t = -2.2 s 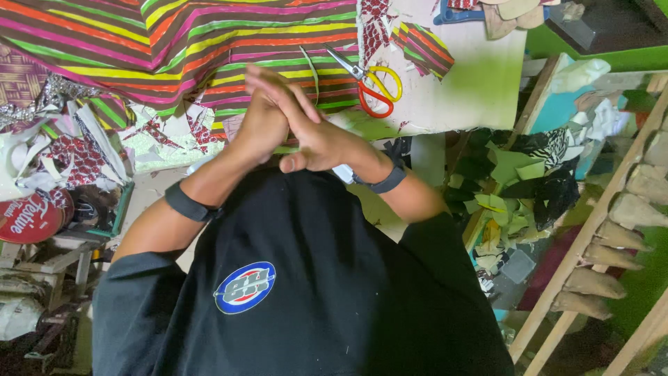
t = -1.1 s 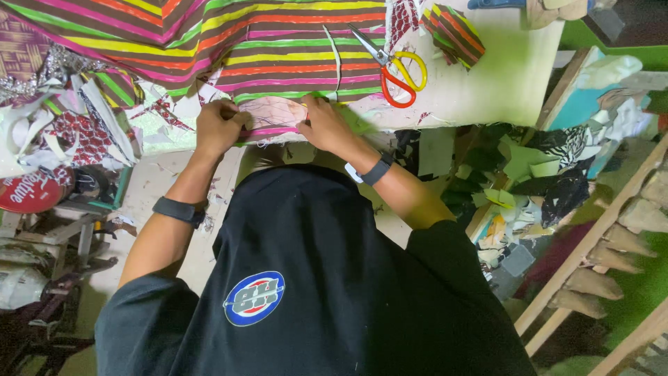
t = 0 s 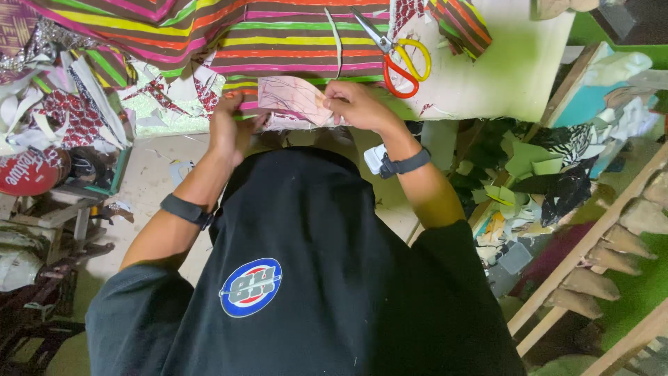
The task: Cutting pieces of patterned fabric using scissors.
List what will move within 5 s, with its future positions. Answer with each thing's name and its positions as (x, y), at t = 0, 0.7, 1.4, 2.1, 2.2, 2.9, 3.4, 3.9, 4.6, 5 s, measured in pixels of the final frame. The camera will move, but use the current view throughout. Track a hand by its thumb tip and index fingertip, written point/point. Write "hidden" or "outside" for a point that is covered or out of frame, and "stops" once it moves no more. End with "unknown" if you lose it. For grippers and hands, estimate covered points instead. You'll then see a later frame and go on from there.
pink paper pattern template: (293, 98) (269, 99) (268, 97) (285, 22) (282, 17) outside (245, 28) (228, 106) (211, 134) (209, 140)
large multicolored striped fabric: (245, 37) (249, 39) (250, 40) outside outside outside outside (265, 36) (220, 84) (211, 94)
scissors with red and yellow handles: (395, 54) (395, 54) (395, 54) (395, 54) (395, 54) (373, 71) (397, 52) (385, 56) stops
left hand: (236, 94)/(242, 91) (261, 98)/(256, 91) (264, 97)/(263, 90) (277, 13)/(273, 2) (272, 7)/outside outside (227, 20)/(228, 21) (217, 103)/(215, 94) (197, 132)/(200, 118) (199, 139)/(206, 126)
right hand: (324, 102)/(329, 105) (300, 89)/(303, 95) (296, 88)/(305, 89) (368, 41)/(376, 39) (377, 53)/(386, 49) (384, 82)/(390, 58) (407, 82)/(416, 79) (349, 120)/(349, 120) (256, 153)/(263, 149) (243, 147)/(245, 142)

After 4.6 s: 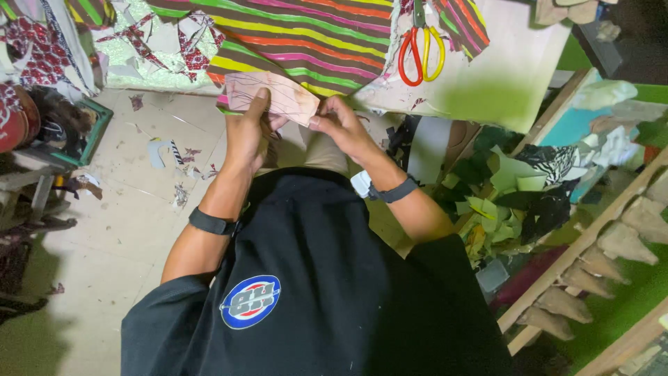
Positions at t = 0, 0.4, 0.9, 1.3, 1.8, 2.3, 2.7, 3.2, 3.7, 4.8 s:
large multicolored striped fabric: (297, 40) (287, 50) (285, 44) (294, 35) (295, 37) (286, 37) (286, 39) (284, 44) (287, 46) (292, 45)
left hand: (263, 92)/(263, 78) (262, 100)/(266, 88) (226, 98)/(265, 88) (217, 83)/(255, 69) (241, 85)/(256, 75) (251, 89)/(245, 74) (260, 98)/(258, 85) (264, 102)/(257, 87) stops
right hand: (314, 120)/(320, 116) (302, 113)/(303, 107) (309, 107)/(310, 108) (319, 94)/(319, 96) (313, 97)/(314, 97) (309, 101)/(317, 106) (297, 113)/(307, 108) (294, 114)/(307, 102) (299, 114)/(304, 102) (402, 78)/(409, 74)

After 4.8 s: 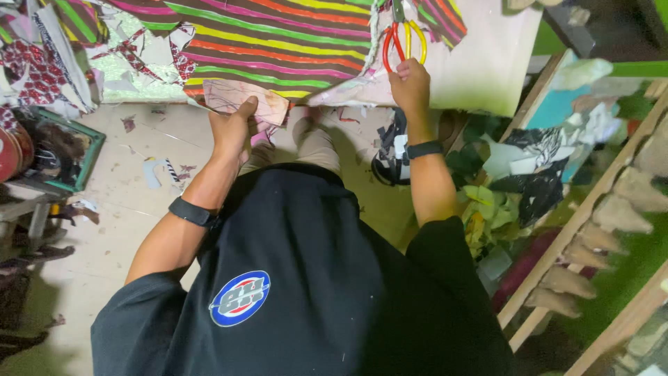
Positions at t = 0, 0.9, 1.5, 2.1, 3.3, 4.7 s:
scissors with red and yellow handles: (402, 28) (401, 56) (358, 158) (326, 146) (324, 144) (313, 132)
right hand: (392, 74)/(399, 70) (395, 82)/(410, 82) (382, 172)/(348, 162) (349, 162)/(315, 156) (328, 152)/(326, 162) (341, 140)/(318, 156)

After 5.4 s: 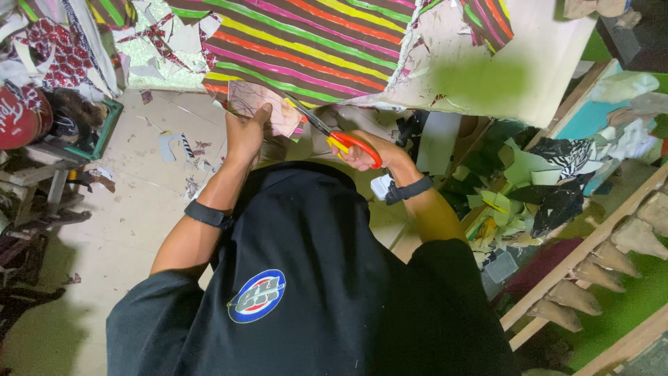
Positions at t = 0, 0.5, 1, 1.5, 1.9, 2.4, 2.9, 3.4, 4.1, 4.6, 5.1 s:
pink paper pattern template: (264, 107) (263, 108) (263, 110) (263, 111) (265, 111) (265, 113) (267, 108) (380, 10) (329, 30) (283, 75) (256, 66)
large multicolored striped fabric: (305, 44) (303, 45) (304, 44) (303, 44) (303, 46) (302, 45) (303, 39) outside outside (350, 6) outside
scissors with red and yellow handles: (333, 136) (330, 134) (326, 129) (324, 128) (323, 127) (321, 126) (322, 124) (433, 67) (399, 92) (346, 111) (320, 100)
left hand: (269, 106)/(264, 93) (267, 109)/(259, 94) (266, 110)/(257, 95) (267, 111)/(261, 97) (269, 111)/(262, 98) (269, 113)/(263, 100) (272, 109)/(267, 100) outside (333, 47)/(331, 9) (293, 80)/(287, 64) (266, 70)/(261, 56)
right hand: (351, 150)/(336, 156) (351, 145)/(336, 152) (346, 143)/(332, 149) (333, 147)/(332, 146) (336, 148)/(331, 146) (334, 149)/(330, 145) (334, 151)/(328, 144) (494, 100)/(417, 108) (420, 116)/(391, 118) (364, 126)/(347, 130) (342, 113)/(327, 122)

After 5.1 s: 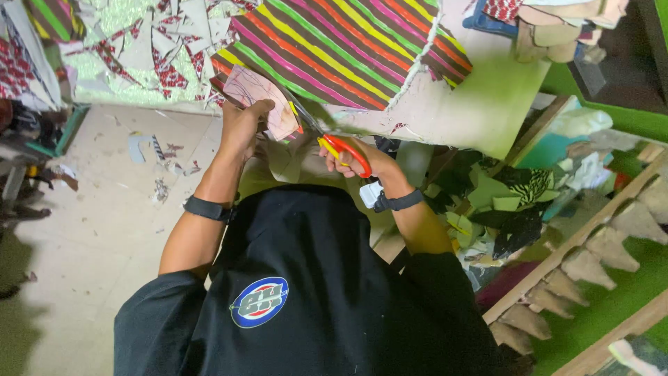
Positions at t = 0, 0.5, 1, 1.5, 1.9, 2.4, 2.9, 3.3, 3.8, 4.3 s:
pink paper pattern template: (261, 99) (243, 88) stops
large multicolored striped fabric: (334, 50) (312, 30) (309, 25) (311, 24) (310, 23) (310, 22) (309, 19) (314, 13) (312, 10) (310, 9)
scissors with red and yellow handles: (322, 138) (301, 109) (291, 101) (293, 100) (290, 97) (290, 96) (286, 91) (285, 88) stops
left hand: (270, 104)/(266, 90) (252, 93)/(250, 89) (249, 85)/(245, 80) (250, 86)/(245, 78) (250, 88)/(249, 81) (250, 89)/(248, 82) (251, 91)/(248, 82) (254, 91)/(251, 87) (251, 90)/(248, 82) (231, 77)/(238, 77)
right hand: (344, 154)/(322, 155) (317, 114)/(307, 131) (310, 104)/(301, 123) (310, 106)/(303, 122) (303, 105)/(300, 120) (300, 108)/(303, 119) (298, 99)/(297, 114) (297, 100)/(295, 110) stops

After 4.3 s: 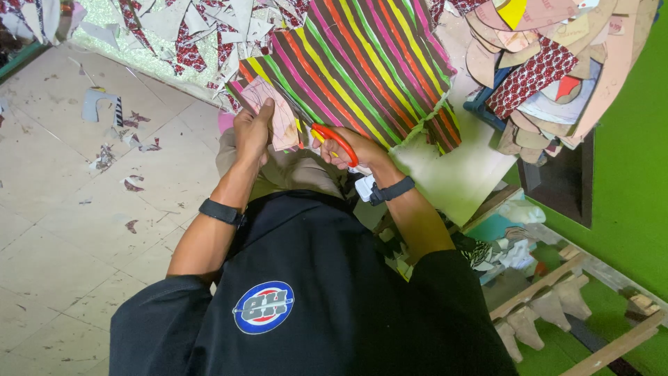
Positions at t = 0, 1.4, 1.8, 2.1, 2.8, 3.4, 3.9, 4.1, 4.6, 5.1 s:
large multicolored striped fabric: (360, 71) (356, 58) (356, 57) (356, 57) (355, 55) (354, 55) (352, 50) (352, 49) (353, 48) (351, 44)
scissors with red and yellow handles: (314, 126) (314, 118) (314, 116) (312, 114) (305, 111) (303, 109) (302, 107) stops
left hand: (269, 101)/(274, 101) (265, 103)/(268, 97) (265, 103)/(269, 94) (266, 104)/(270, 97) (268, 105)/(271, 97) (268, 107)/(273, 100) stops
right hand: (323, 145)/(315, 147) (333, 126)/(319, 138) (335, 126)/(319, 137) (332, 127)/(319, 136) (326, 126)/(314, 133) (322, 122)/(312, 131) (321, 121)/(310, 128) (319, 125)/(311, 130) (319, 118)/(309, 127) (327, 109)/(312, 125)

